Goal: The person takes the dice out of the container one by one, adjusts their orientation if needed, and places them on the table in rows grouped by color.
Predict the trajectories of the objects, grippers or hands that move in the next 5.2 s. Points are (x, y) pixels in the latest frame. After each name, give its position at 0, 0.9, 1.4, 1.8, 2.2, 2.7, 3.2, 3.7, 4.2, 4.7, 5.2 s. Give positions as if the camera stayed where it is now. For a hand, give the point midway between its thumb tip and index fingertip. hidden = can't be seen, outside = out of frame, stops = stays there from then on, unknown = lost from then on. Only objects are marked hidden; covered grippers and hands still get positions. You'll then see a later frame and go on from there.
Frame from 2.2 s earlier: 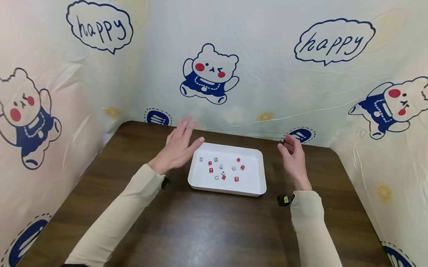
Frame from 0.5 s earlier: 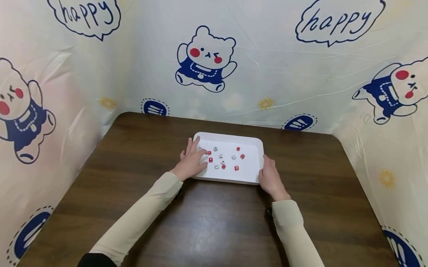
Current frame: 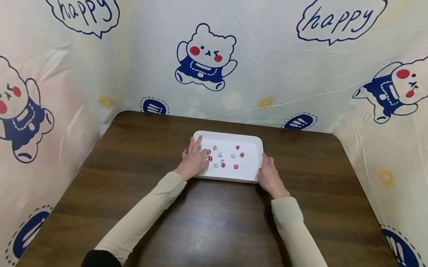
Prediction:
red die: (210, 158) (210, 158) (210, 158) (209, 159) (209, 159) (209, 158) (208, 157) (208, 157) (205, 158) (199, 160) (196, 164)
left hand: (203, 157) (204, 159) (204, 160) (204, 160) (203, 160) (203, 159) (203, 158) (202, 158) (199, 159) (193, 163) (189, 168)

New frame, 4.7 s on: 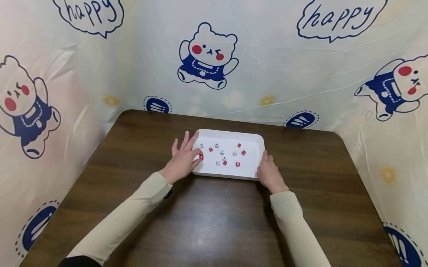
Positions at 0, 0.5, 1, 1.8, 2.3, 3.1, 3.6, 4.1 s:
red die: (201, 157) (198, 161) (196, 168) (195, 177) (195, 183) stops
left hand: (195, 161) (191, 165) (189, 172) (187, 182) (188, 187) stops

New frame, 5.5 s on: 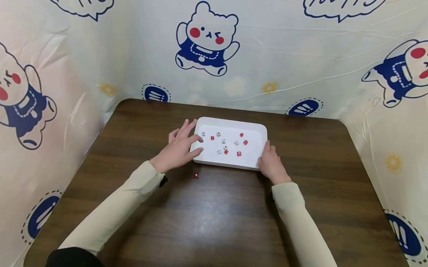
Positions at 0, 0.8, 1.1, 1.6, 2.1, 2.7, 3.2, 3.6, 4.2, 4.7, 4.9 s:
left hand: (196, 147) (204, 136) (206, 136) (206, 137) (206, 138) (207, 139) (207, 141) stops

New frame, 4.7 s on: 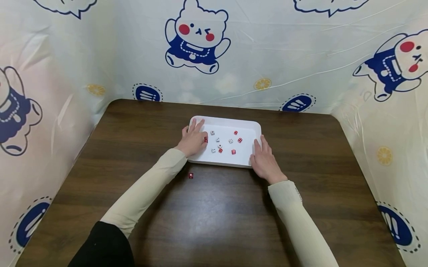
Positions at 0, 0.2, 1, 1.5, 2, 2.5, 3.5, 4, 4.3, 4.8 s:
red die: (205, 140) (206, 140) (205, 144) (206, 148) (206, 152) (207, 159) (205, 167) (205, 173) stops
left hand: (200, 143) (199, 143) (199, 146) (200, 150) (200, 156) (201, 163) (198, 171) (198, 175) stops

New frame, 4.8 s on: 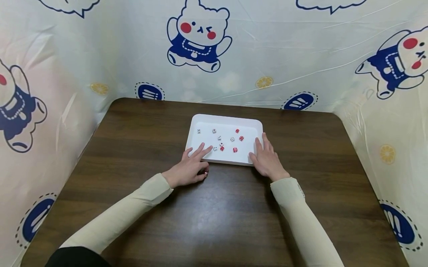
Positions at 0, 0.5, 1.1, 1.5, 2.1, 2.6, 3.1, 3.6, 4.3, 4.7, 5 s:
left hand: (199, 176) (198, 176) (198, 176) (198, 176) (200, 176) (205, 169) (211, 153) (217, 145) stops

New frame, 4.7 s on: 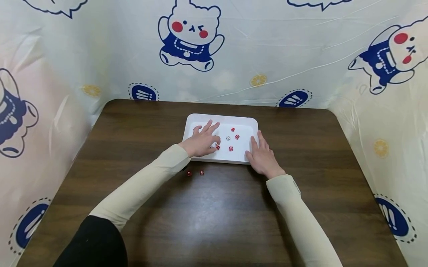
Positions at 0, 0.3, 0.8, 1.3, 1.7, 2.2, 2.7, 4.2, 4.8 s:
red die: (218, 148) (218, 147) (218, 147) (217, 148) (217, 150) (216, 150) (217, 150) (216, 154) (215, 160)
left hand: (211, 148) (211, 147) (212, 147) (210, 150) (210, 150) (210, 151) (210, 151) (209, 156) (208, 161)

